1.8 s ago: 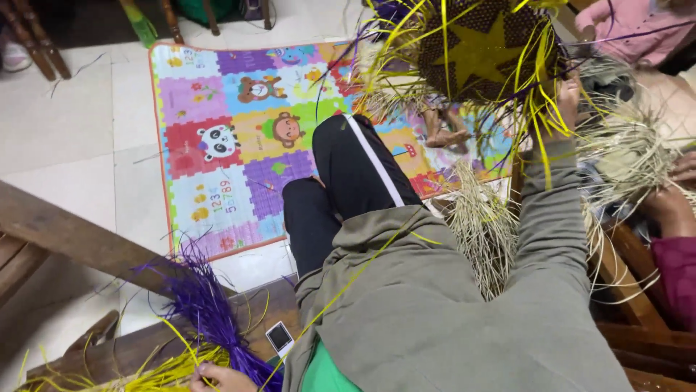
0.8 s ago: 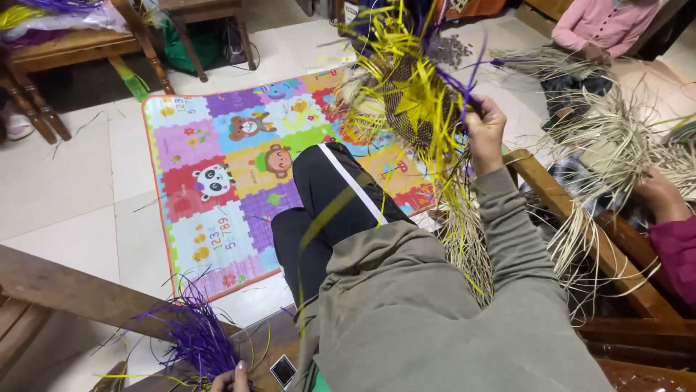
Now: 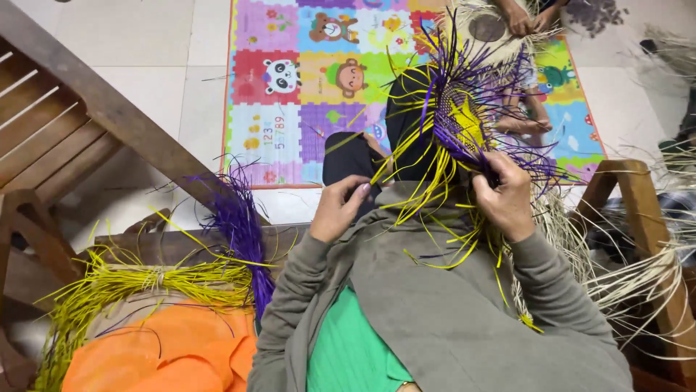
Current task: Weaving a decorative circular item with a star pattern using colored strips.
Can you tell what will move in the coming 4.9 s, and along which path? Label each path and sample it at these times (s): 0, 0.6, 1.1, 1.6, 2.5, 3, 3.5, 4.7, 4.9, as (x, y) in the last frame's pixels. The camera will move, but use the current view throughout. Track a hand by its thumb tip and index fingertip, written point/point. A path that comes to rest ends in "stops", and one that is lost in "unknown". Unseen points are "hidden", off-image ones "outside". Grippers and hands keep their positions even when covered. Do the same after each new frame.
round woven piece with yellow star: (461, 122) (476, 135) (476, 135) (476, 135) (476, 135) (476, 135) (476, 135) (454, 137) (452, 137)
single yellow strip: (383, 170) (362, 188) (308, 182) (274, 199) (358, 225) (363, 230) (285, 246) hidden hidden
left hand: (367, 189)/(372, 183) (353, 196)/(356, 192) (231, 198)/(231, 194) (48, 258)/(41, 256) (358, 230)/(363, 226) (368, 239)/(359, 246) (349, 229)/(346, 224) (412, 153)/(402, 150) (401, 151)/(403, 149)
right hand: (481, 175)/(472, 157) (377, 189)/(366, 179) (380, 177)/(378, 178) (388, 175)/(386, 176) (366, 227)/(368, 223) (372, 236)/(370, 233) (365, 243)/(365, 236) (492, 139)/(508, 98) (542, 109)/(532, 108)

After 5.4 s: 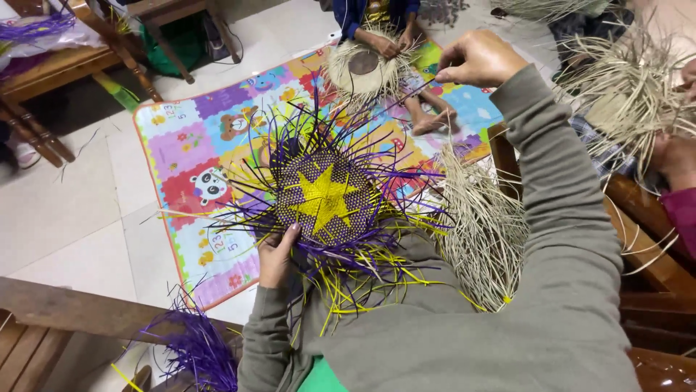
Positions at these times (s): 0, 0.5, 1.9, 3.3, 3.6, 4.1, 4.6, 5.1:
left hand: (292, 228)/(297, 238) (289, 230)/(287, 237) (283, 237)/(284, 239) (284, 233)/(286, 256) (289, 235)/(289, 261) (291, 237)/(293, 253) (298, 258)/(287, 256) (340, 285)/(301, 229)
right hand: (443, 78)/(441, 71) (462, 77)/(465, 73) (428, 209)/(420, 198) (402, 245)/(386, 238) (438, 215)/(427, 206) (447, 182)/(453, 175) (440, 163)/(450, 167) (433, 187)/(449, 191)

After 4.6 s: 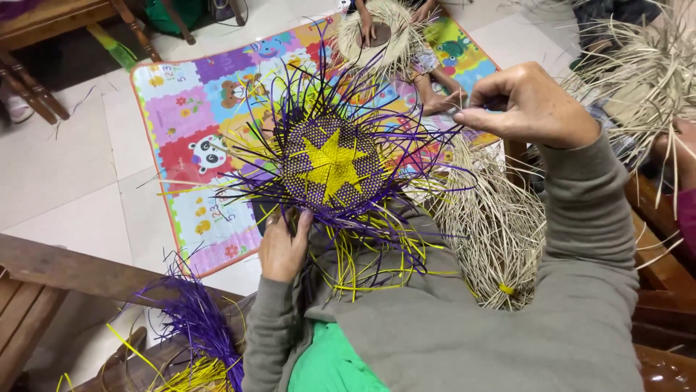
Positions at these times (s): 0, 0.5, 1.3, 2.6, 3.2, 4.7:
left hand: (308, 216)/(297, 215) (353, 238)/(316, 179) (360, 195)/(370, 196) (384, 209)/(386, 204) (381, 216)/(378, 213) (373, 227)/(373, 227)
right hand: (464, 120)/(474, 125) (456, 142)/(473, 147) (483, 84)/(486, 86) (411, 176)/(407, 171) (382, 204)/(394, 194) (404, 155)/(406, 154)

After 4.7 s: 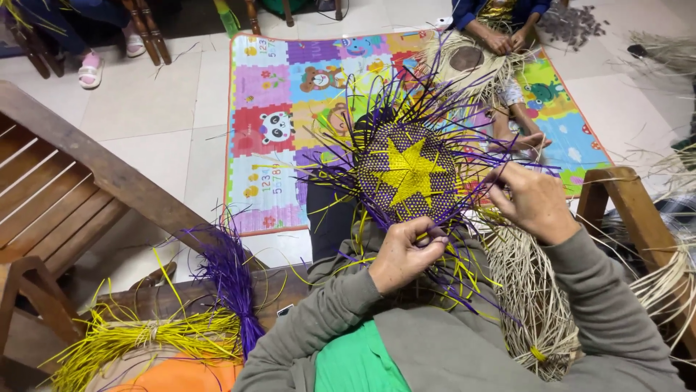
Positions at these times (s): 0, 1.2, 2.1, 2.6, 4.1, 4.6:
left hand: (444, 243)/(445, 242) (447, 259)/(447, 257) (449, 269)/(445, 268) (443, 248)/(446, 240) (436, 220)/(438, 221) (435, 242)/(435, 240)
right hand: (493, 185)/(494, 184) (457, 112)/(437, 98) (377, 111)/(378, 70) (396, 130)/(374, 103) (495, 199)/(489, 197) (478, 226)/(469, 219)

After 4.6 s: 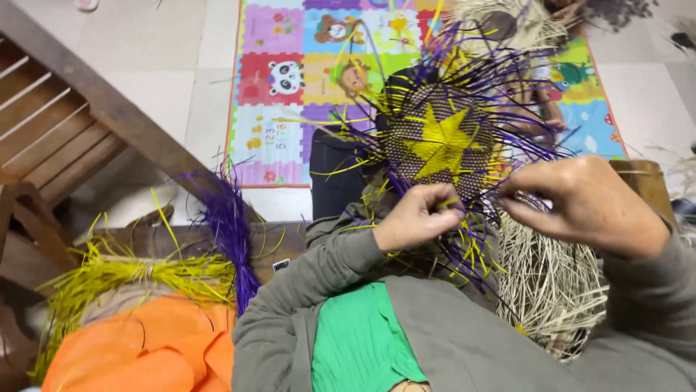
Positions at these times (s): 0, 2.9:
left hand: (457, 217)/(457, 216) (396, 228)/(401, 233)
right hand: (513, 206)/(503, 197) (469, 224)/(457, 204)

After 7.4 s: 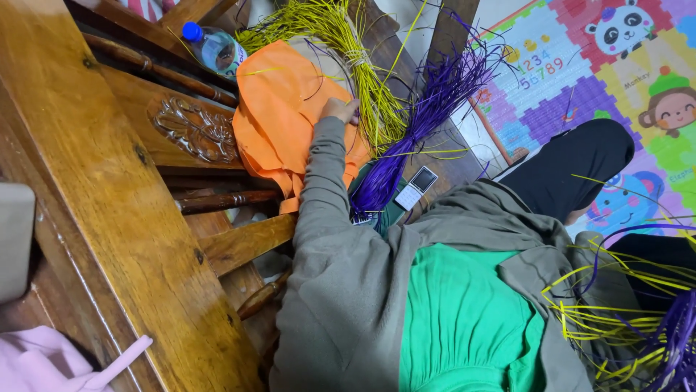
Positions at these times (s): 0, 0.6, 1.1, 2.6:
single purple strip: hidden (408, 106) (527, 159) (656, 314)
left hand: (357, 104)/(354, 116) (401, 113)/(402, 106) (508, 178)/(514, 174) outside/(690, 308)

